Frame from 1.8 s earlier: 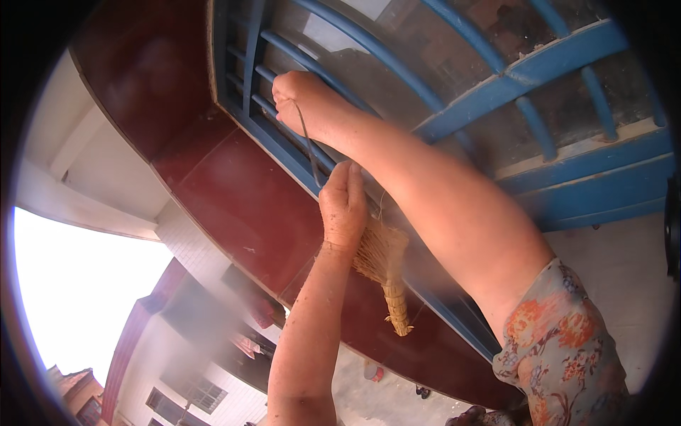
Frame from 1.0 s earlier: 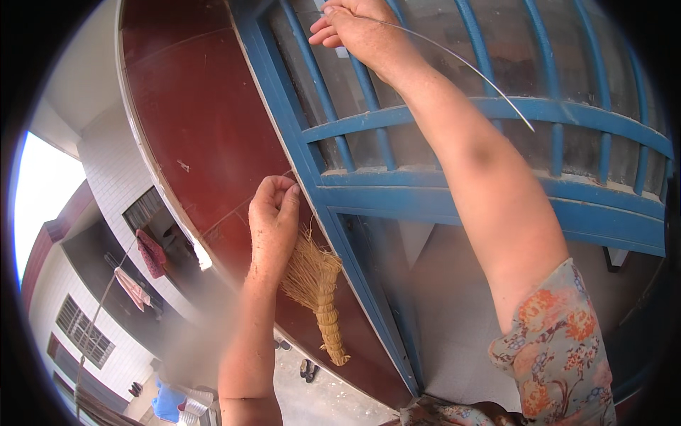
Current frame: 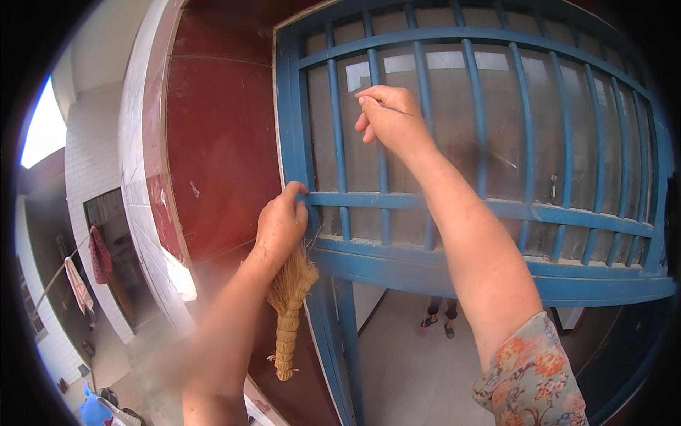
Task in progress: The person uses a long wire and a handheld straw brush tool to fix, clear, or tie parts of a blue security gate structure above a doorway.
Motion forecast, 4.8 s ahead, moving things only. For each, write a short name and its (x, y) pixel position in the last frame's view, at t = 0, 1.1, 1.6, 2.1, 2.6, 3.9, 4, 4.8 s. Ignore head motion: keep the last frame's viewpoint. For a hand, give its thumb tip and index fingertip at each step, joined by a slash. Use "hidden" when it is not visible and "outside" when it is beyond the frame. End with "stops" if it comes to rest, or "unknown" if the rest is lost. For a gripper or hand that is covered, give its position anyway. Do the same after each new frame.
long thin metal wire: (426, 126) (406, 113) (407, 94) (396, 69) (452, 96) (352, 153) (342, 152) (404, 73)
right hand: (363, 98)/(354, 103) (376, 72)/(366, 68) (366, 78)/(360, 78) (367, 76)/(363, 79) (386, 68)/(375, 69) (331, 104)/(337, 96) (326, 104)/(336, 99) (348, 74)/(339, 80)

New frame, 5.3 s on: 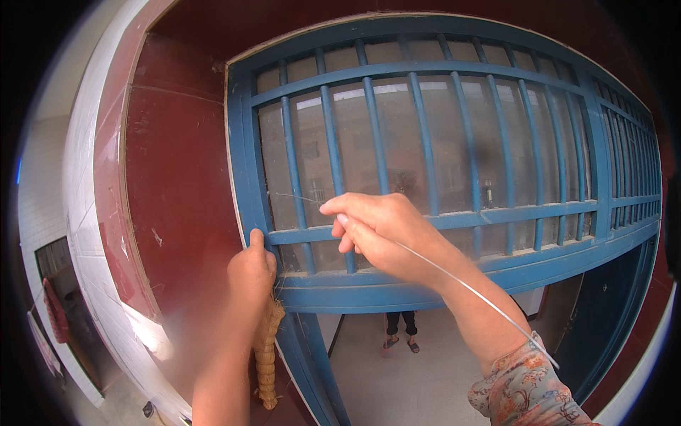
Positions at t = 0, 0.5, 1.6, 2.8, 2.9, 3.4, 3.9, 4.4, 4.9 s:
long thin metal wire: (402, 246) (487, 277) (463, 283) (266, 182) (261, 180) (289, 201) (281, 234) (270, 231) (296, 212)
straw hand brush: (267, 335) (256, 337) (233, 351) (221, 351) (222, 350) (225, 352) (251, 347) (244, 322) (272, 307)
left hand: (262, 253)/(258, 246) (241, 252)/(238, 244) (237, 252)/(231, 238) (248, 257)/(250, 248) (249, 257)/(251, 251) (253, 257)/(248, 242) (267, 185)/(254, 202) (277, 159)/(279, 179) (300, 129)/(299, 139)
right hand: (348, 221)/(332, 212) (482, 291)/(486, 278) (469, 307)/(471, 285) (294, 129)/(288, 123) (288, 136)/(283, 133) (309, 140)/(306, 137) (291, 183)/(293, 174) (274, 210)/(275, 209) (306, 200)/(303, 177)

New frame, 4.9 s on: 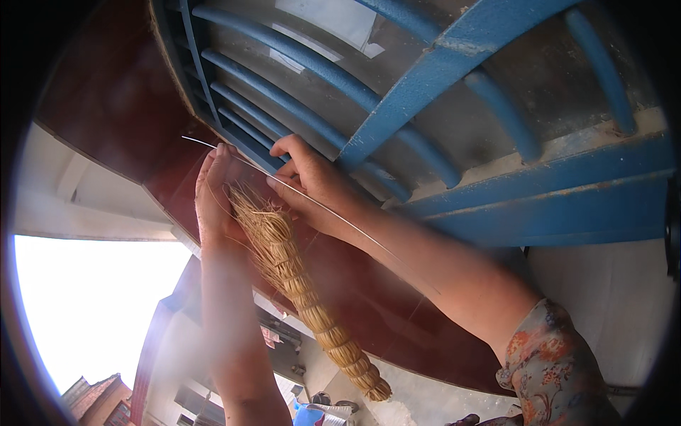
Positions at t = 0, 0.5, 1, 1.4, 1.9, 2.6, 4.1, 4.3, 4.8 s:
long thin metal wire: (287, 185) (317, 168) (200, 198) (276, 203) (301, 189) (278, 172) (275, 187) (274, 198) hidden
straw hand brush: (293, 279) (334, 261) (444, 299) (515, 329) (480, 258) (500, 280) (505, 281) stops
left hand: (223, 144)/(231, 148) (242, 123)/(249, 131) (190, 150)/(192, 143) (254, 134)/(253, 125) (253, 111)/(254, 107) (238, 103)/(237, 102) (245, 121)/(242, 119) (249, 124)/(250, 121) (242, 116)/(240, 116)
right hand: (274, 181)/(270, 155) (288, 214)/(273, 174) (425, 308)/(417, 242) (496, 374)/(551, 279) (475, 306)/(501, 211) (496, 321)/(515, 233) (495, 294)/(508, 212) (498, 297)/(513, 213) (500, 301)/(516, 216)

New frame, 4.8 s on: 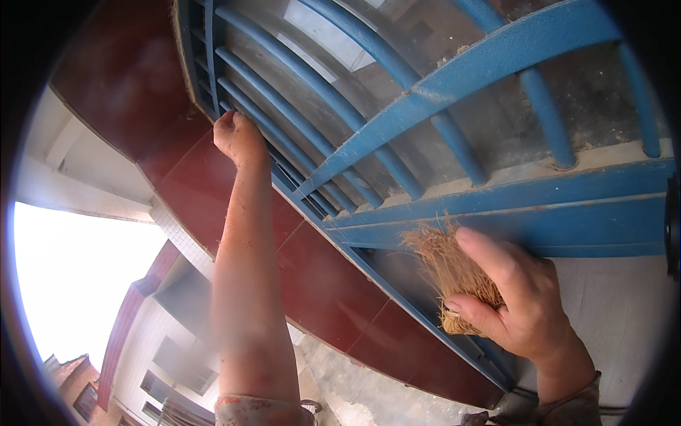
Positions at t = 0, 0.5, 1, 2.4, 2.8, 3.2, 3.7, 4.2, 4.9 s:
long thin metal wire: hidden hidden hidden hidden (287, 189) (294, 164) (305, 163) (317, 160) hidden
straw hand brush: (460, 282) (456, 281) (453, 280) (445, 283) (460, 277) (467, 274) (494, 312) (489, 233) (496, 197)
left hand: (239, 113)/(237, 113) (241, 116)/(238, 114) (238, 117)/(237, 112) (241, 109)/(241, 105) (247, 101)/(248, 94) (258, 100)/(257, 94) (257, 102)/(256, 95) (258, 102)/(259, 94) (255, 88)/(253, 73)
right hand: (453, 301)/(466, 229) (450, 310)/(465, 247) (452, 304)/(463, 239) (450, 302)/(459, 236) (453, 288)/(459, 221) (464, 278)/(469, 219) (487, 285)/(501, 223) (483, 190)/(445, 90) (472, 152)/(449, 54)

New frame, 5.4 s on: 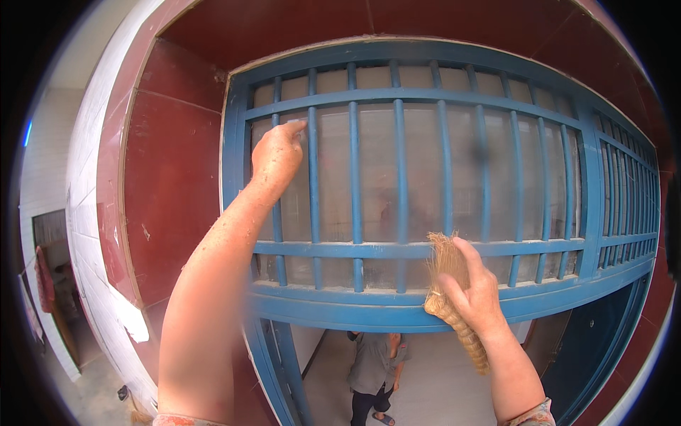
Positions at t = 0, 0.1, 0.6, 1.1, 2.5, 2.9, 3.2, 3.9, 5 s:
long thin metal wire: hidden hidden (233, 234) (223, 219) (228, 212) (232, 206) (229, 213) (194, 163) (213, 174)
left hand: (295, 136)/(303, 123) (290, 134)/(296, 122) (249, 165)/(250, 150) (248, 144)/(246, 132) (248, 142)/(246, 133) (243, 130)/(240, 122) (253, 145)/(254, 136) (233, 109)/(245, 97) (266, 119)/(267, 128)

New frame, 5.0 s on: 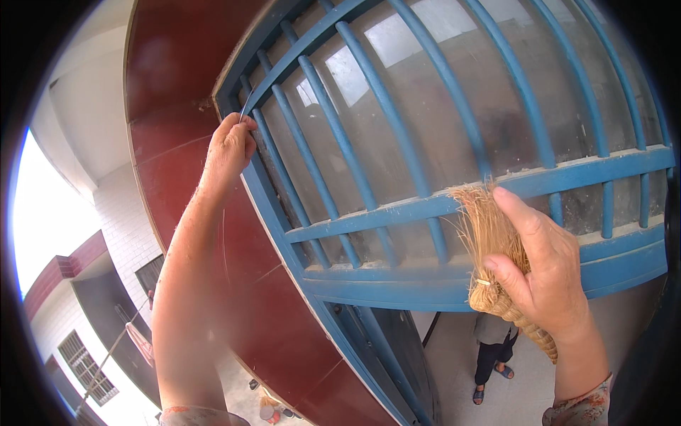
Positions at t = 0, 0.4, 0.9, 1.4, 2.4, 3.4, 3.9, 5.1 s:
long thin metal wire: (226, 192) (228, 197) (257, 196) (256, 192) (253, 183) (249, 171) (247, 165) hidden
straw hand brush: (497, 272) (481, 263) (475, 248) (482, 238) (472, 248) (480, 257) (476, 262) (475, 263)
left hand: (246, 122)/(258, 126) (256, 125)/(263, 134) (267, 115)/(265, 109) (271, 109)/(269, 101) (267, 99)/(266, 95) (265, 99)/(262, 96) (267, 104)/(272, 99) (270, 107)/(269, 98)
right hand: (492, 256)/(506, 186) (481, 292)/(496, 205) (485, 286)/(494, 211) (489, 259)/(497, 207) (483, 292)/(490, 217) (482, 292)/(500, 211) (481, 293)/(498, 214) (480, 294)/(496, 218)

